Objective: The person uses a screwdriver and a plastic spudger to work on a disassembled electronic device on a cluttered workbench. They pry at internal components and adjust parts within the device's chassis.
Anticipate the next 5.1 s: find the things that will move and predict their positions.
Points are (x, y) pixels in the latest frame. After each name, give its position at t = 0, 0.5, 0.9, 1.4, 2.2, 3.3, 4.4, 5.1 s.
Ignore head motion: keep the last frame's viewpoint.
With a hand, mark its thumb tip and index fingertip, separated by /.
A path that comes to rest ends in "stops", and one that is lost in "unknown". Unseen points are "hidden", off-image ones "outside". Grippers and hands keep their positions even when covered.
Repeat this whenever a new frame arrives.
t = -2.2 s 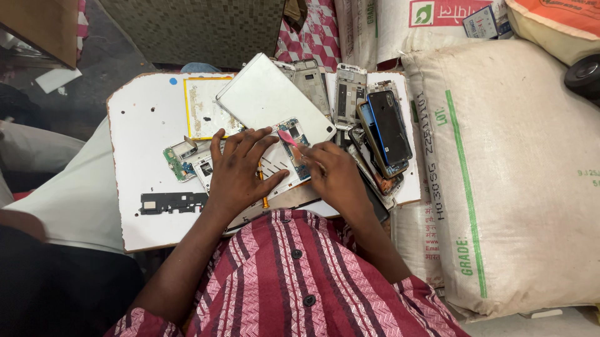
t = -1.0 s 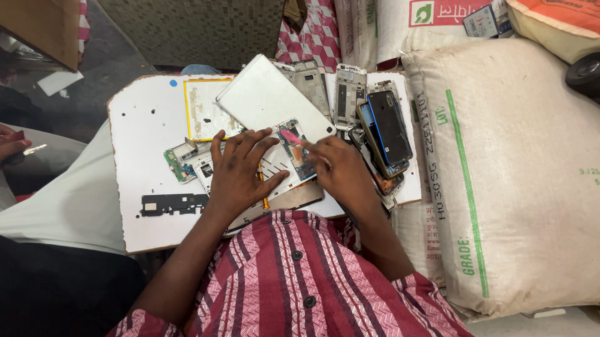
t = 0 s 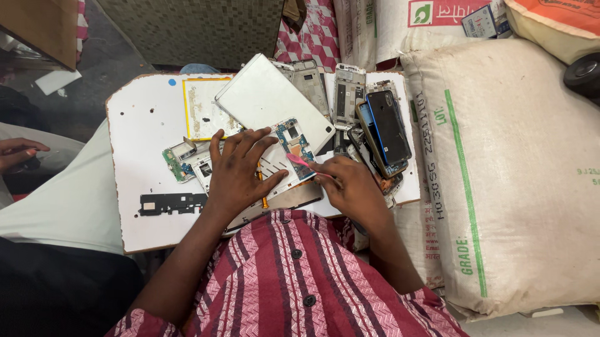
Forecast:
pink plastic brush-like spudger: (324, 173) (324, 174) (319, 173) (317, 170) (318, 171) (342, 158) (341, 169) (340, 178)
right hand: (320, 177)/(312, 166) (320, 178)/(312, 167) (319, 178)/(310, 166) (313, 173)/(308, 165) (313, 173)/(309, 163) (331, 155)/(322, 147) (333, 169)/(323, 161) (330, 179)/(322, 172)

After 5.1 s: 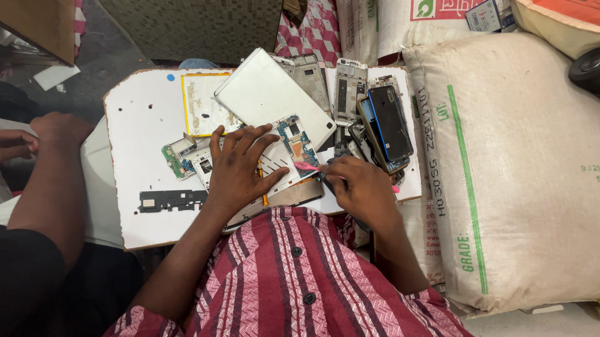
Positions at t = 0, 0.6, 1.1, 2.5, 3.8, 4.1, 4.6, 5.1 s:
pink plastic brush-like spudger: (341, 176) (349, 170) (334, 172) (323, 165) (323, 163) (323, 164) (324, 165) (316, 161)
right hand: (331, 177)/(323, 169) (337, 170)/(329, 163) (311, 181)/(319, 164) (308, 166)/(311, 155) (304, 170)/(312, 156) (304, 170)/(312, 157) (304, 172)/(313, 159) (305, 173)/(312, 147)

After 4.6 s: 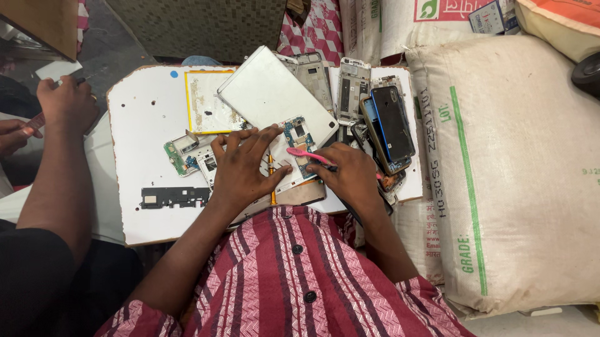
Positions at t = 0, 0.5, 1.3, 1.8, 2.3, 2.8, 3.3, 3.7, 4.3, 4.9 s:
pink plastic brush-like spudger: (329, 162) (321, 158) (291, 171) (291, 171) (291, 171) (283, 180) (280, 180) (290, 186) stops
orange screwdriver: (273, 179) (273, 179) (277, 183) (346, 140) (330, 137) (329, 137) (328, 136) (326, 137) (318, 144) (321, 144)
left hand: (290, 170)/(277, 128) (289, 165)/(277, 128) (267, 152)/(272, 127) (283, 163)/(281, 133) (293, 170)/(281, 145) (283, 169)/(273, 155) (280, 170)/(276, 151) stops
right hand: (307, 169)/(317, 157) (308, 170)/(315, 145) (287, 192)/(277, 190) (346, 146)/(360, 121) (331, 140)/(346, 127) (330, 141)/(345, 128) (329, 141)/(345, 128) (326, 139)/(341, 130) (312, 150)/(329, 142) (316, 149)/(329, 137)

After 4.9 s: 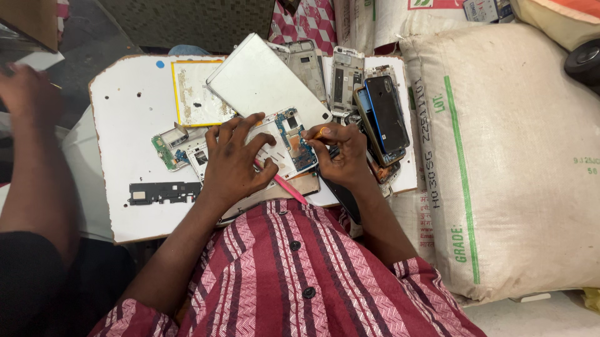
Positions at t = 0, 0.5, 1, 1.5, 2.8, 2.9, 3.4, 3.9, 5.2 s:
orange screwdriver: (315, 137) (317, 132) (312, 134) (314, 133) (308, 128) (305, 128) (314, 128) stops
left hand: (273, 164)/(269, 145) (283, 162)/(282, 145) (303, 160)/(302, 134) (304, 159)/(300, 134) (305, 157)/(303, 127) (305, 158)/(299, 134) (305, 158)/(301, 135) (305, 158)/(301, 138) (301, 154)/(299, 135)
right hand: (309, 142)/(322, 129) (311, 139)/(330, 124) (307, 141)/(319, 130) (308, 139)/(322, 127) (307, 136)/(314, 120) (307, 138)/(311, 118) (310, 136)/(319, 120) (313, 134)/(322, 117) (311, 136)/(323, 126)

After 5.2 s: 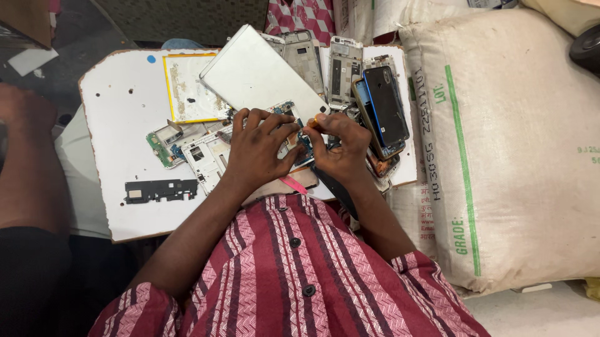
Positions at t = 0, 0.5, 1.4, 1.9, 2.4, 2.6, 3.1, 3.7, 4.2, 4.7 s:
orange screwdriver: (312, 123) (311, 126) (308, 129) (311, 119) (314, 117) (316, 117) (320, 115) (327, 120) (331, 119) (334, 113)
right hand: (306, 130)/(318, 119) (306, 133)/(316, 121) (305, 135)/(315, 125) (306, 132)/(322, 109) (306, 127)/(325, 100) (309, 126)/(327, 99) (314, 124)/(335, 93) (320, 126)/(344, 105) (325, 122)/(351, 99) (329, 117)/(352, 89)

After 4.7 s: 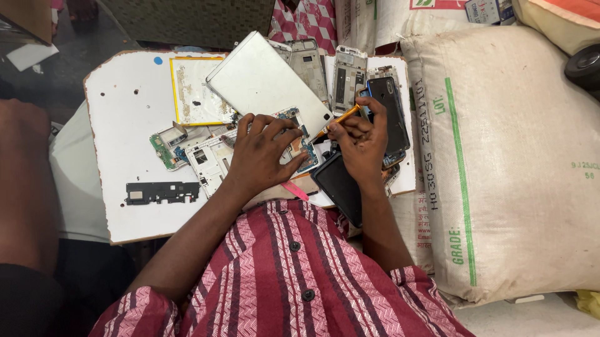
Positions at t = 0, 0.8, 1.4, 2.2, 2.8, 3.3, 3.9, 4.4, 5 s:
orange screwdriver: (338, 121) (339, 125) (333, 124) (349, 148) (348, 163) (346, 161) (343, 160) (343, 161) (328, 158)
white tablet chassis with blue circuit board: (251, 153) (251, 153) (251, 153) (251, 152) (251, 153) (251, 153) (250, 152) (250, 152) (235, 154)
left hand: (306, 157)/(298, 134) (305, 156)/(298, 134) (309, 173)/(303, 132) (310, 172)/(302, 132) (309, 171)/(301, 133) (309, 173)/(302, 133) (309, 174)/(302, 133) (308, 170)/(301, 133) (296, 163)/(284, 126)
right hand: (334, 124)/(358, 98) (336, 129)/(354, 101) (333, 125)/(348, 98) (355, 146)/(375, 140) (355, 168)/(364, 169) (354, 163)/(360, 165) (347, 161)/(351, 156) (348, 169)/(355, 161) (334, 166)/(339, 157)

